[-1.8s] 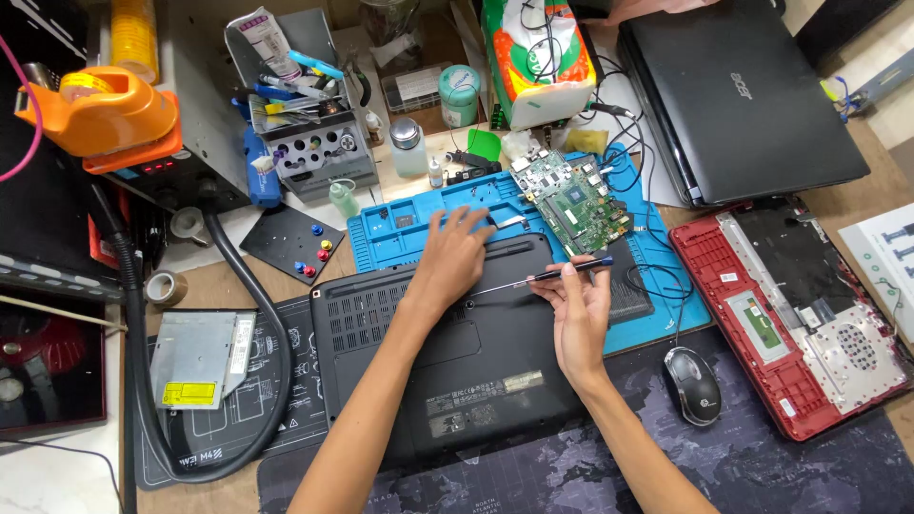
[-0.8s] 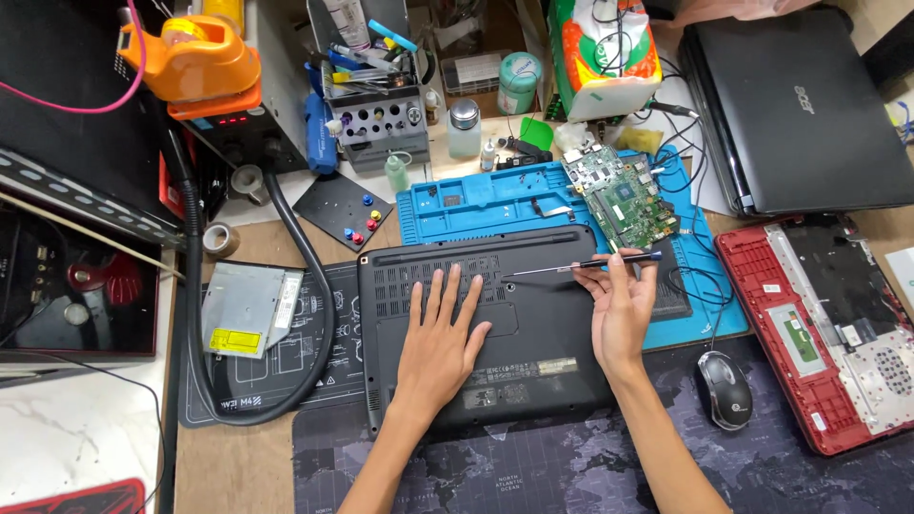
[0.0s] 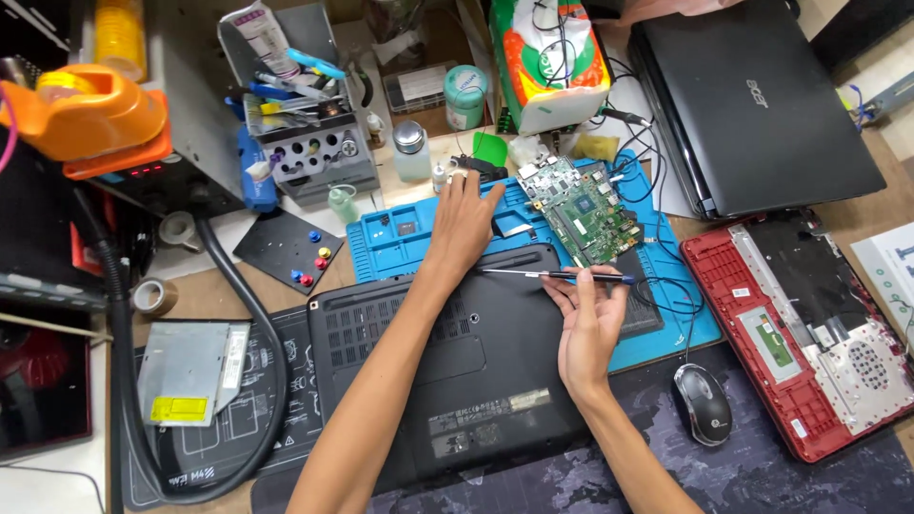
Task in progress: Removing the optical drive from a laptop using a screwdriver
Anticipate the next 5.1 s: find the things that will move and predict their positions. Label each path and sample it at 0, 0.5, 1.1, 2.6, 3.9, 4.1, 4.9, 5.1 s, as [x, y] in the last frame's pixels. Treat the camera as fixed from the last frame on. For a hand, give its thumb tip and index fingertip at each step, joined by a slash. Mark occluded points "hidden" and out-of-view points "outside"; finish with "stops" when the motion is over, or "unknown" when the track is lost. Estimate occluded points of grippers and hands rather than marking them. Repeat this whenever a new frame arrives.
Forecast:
dark-handled precision screwdriver: [560, 276] [561, 274] [603, 256] [611, 254] [535, 394] [539, 369] [507, 340] [489, 342]
left hand: [479, 207]/[497, 190] [470, 198]/[486, 188] [485, 207]/[499, 200] [475, 232]/[486, 221] [401, 406]/[406, 413] [451, 415]/[412, 350] [483, 409]/[465, 355] [486, 407]/[470, 352]
right hand: [587, 274]/[596, 269] [587, 274]/[595, 270] [593, 252]/[608, 250] [638, 259]/[652, 254] [563, 395]/[577, 385] [561, 369]/[604, 331] [490, 352]/[523, 342] [506, 338]/[512, 320]

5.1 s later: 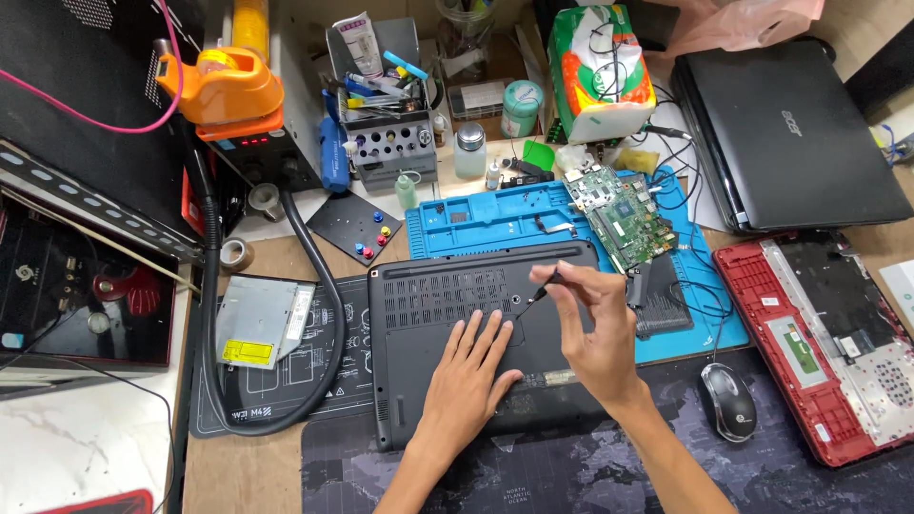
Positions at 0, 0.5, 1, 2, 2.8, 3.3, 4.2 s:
left hand: [520, 374]/[511, 322] [525, 374]/[514, 321] [485, 359]/[497, 341] [502, 385]/[475, 341] [477, 438]/[481, 416] [434, 400]/[440, 403] [494, 308]/[513, 285]

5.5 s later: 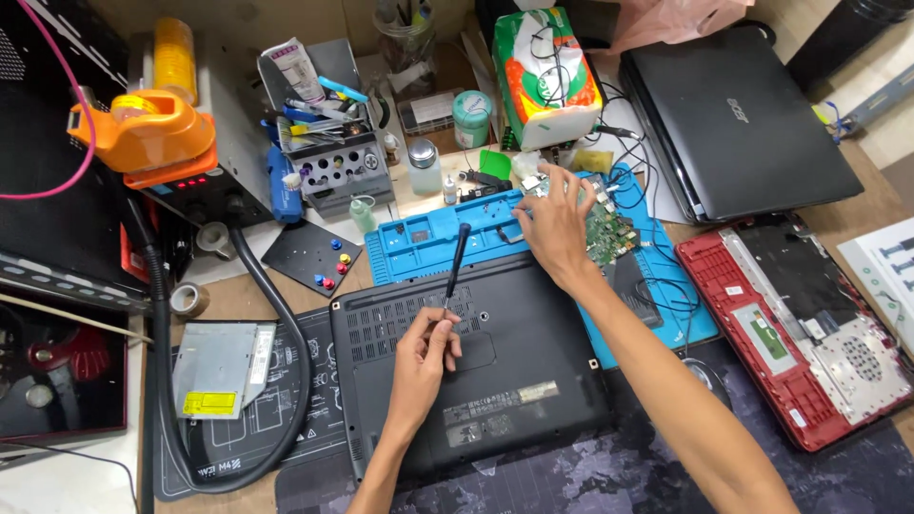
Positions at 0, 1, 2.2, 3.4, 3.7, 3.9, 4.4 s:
dark-handled precision screwdriver: [454, 274] [433, 286] [488, 292] [478, 298] [481, 298] [481, 299] [363, 352]
left hand: [448, 321]/[459, 326] [444, 323]/[442, 311] [436, 337]/[434, 332] [405, 338]/[410, 342] [369, 344]/[386, 350] [321, 372]/[343, 379] [345, 389]/[318, 345]
right hand: [513, 213]/[522, 213] [453, 313]/[449, 313] [503, 284]/[509, 264] [500, 289]/[502, 274] [504, 285]/[529, 256] [499, 286]/[540, 252] [374, 351]/[381, 317]

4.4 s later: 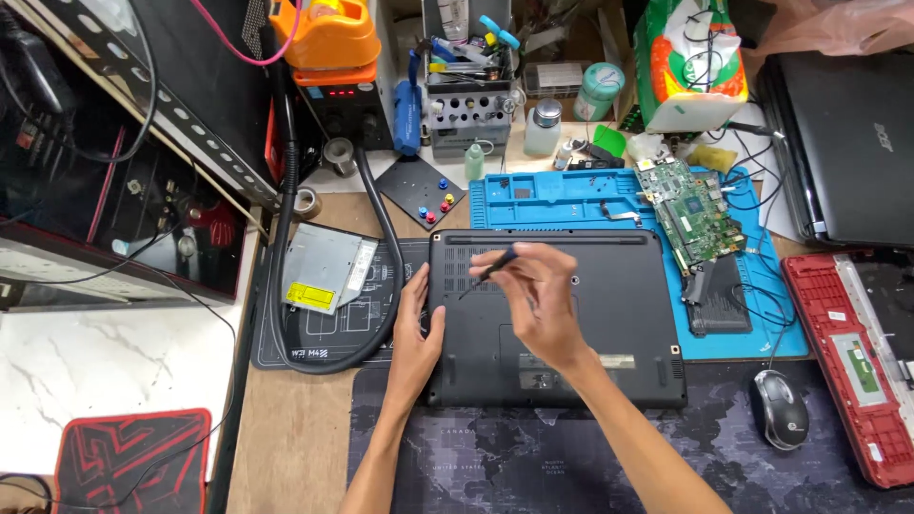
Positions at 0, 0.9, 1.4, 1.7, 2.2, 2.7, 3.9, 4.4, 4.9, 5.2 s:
dark-handled precision screwdriver: [488, 271] [434, 276] [433, 268] [430, 271] [434, 260] [433, 272] [432, 270] [431, 280] [509, 241] [592, 246]
left hand: [441, 311]/[426, 265] [439, 307]/[441, 290] [440, 304]/[443, 294] [440, 305]/[444, 295] [441, 304]/[444, 293] [441, 306]/[444, 295] [438, 304]/[445, 299] [437, 303]/[446, 300] [441, 303]/[451, 291] [441, 305]/[452, 292]
right hand: [495, 274]/[516, 241] [439, 275]/[444, 261] [439, 266]/[440, 254] [440, 268]/[438, 256] [439, 264]/[443, 252] [440, 271]/[448, 261] [431, 283]/[436, 258] [438, 288]/[436, 262] [498, 255]/[533, 208] [590, 234]/[596, 210]

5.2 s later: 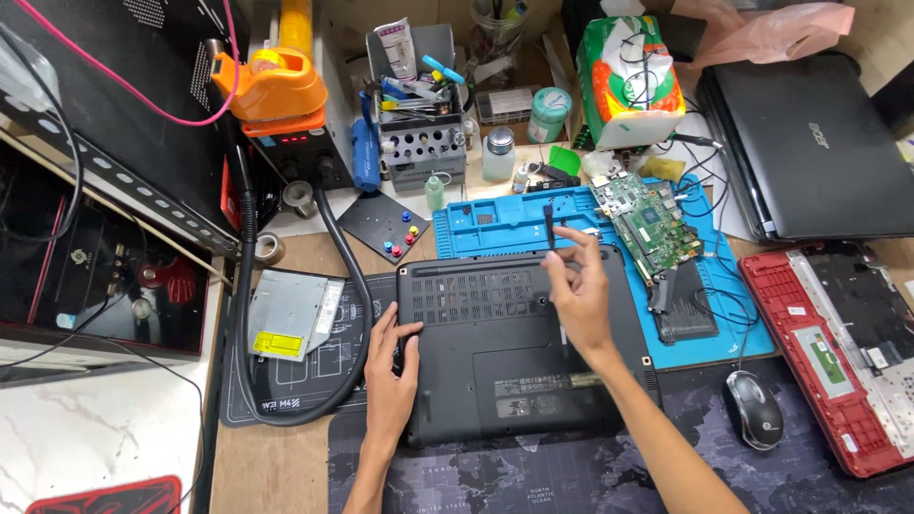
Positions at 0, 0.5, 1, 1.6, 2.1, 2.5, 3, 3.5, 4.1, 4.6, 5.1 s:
dark-handled precision screwdriver: [554, 268] [607, 286] [608, 285] [605, 283] [605, 286] [609, 290] [595, 282] [552, 282] [558, 280] stops
left hand: [412, 341]/[422, 326] [437, 328]/[439, 314] [548, 233]/[547, 226] [563, 200]/[567, 188] [564, 194]/[569, 191] [578, 203]/[575, 196] [490, 288]/[501, 279] [482, 299]/[485, 290] [483, 303]/[492, 300] [486, 305]/[497, 302] [490, 307]/[501, 303]
right hand: [550, 257]/[554, 233] [601, 252]/[607, 229] [608, 250]/[600, 235] [601, 251]/[595, 237] [603, 251]/[595, 237] [606, 250]/[597, 234] [621, 253]/[616, 245] [585, 269]/[590, 259] stops

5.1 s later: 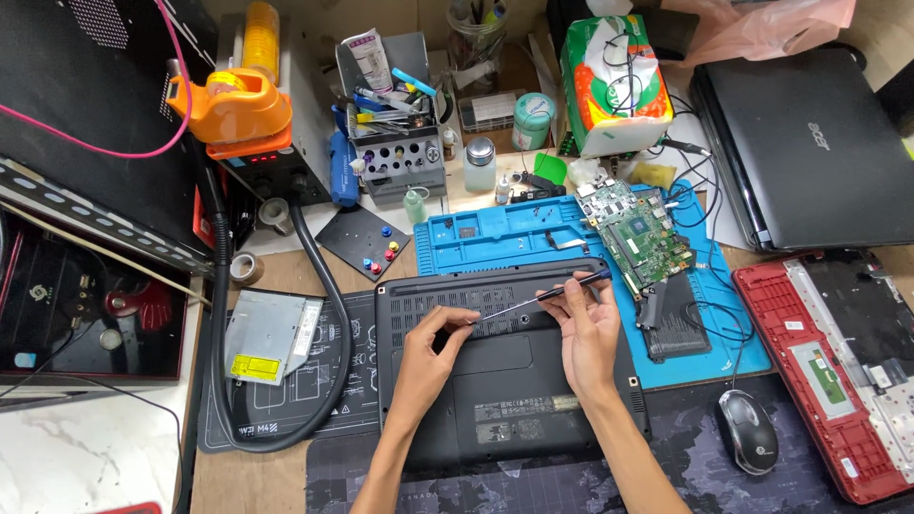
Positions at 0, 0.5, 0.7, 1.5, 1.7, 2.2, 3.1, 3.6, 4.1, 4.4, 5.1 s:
dark-handled precision screwdriver: [543, 297] [542, 295] [543, 292] [465, 330] [460, 329] [454, 327] [462, 322] [456, 321] stops
left hand: [468, 327]/[479, 323] [479, 335]/[456, 289] [446, 326]/[439, 293] [417, 346]/[408, 312] [416, 345]/[407, 310] [416, 345]/[410, 311] [416, 345]/[409, 311] [416, 345]/[412, 312] [431, 350]/[436, 332] [455, 346]/[454, 344] [455, 347]/[454, 344]
right hand: [572, 285]/[578, 275] [571, 283]/[581, 272] [575, 281]/[590, 266] [477, 332]/[482, 309] [472, 329]/[475, 309] [458, 326]/[457, 304] [462, 330]/[473, 307] [465, 321]/[462, 296] [465, 329]/[462, 308] [459, 328]/[457, 309] [451, 330]/[449, 311]

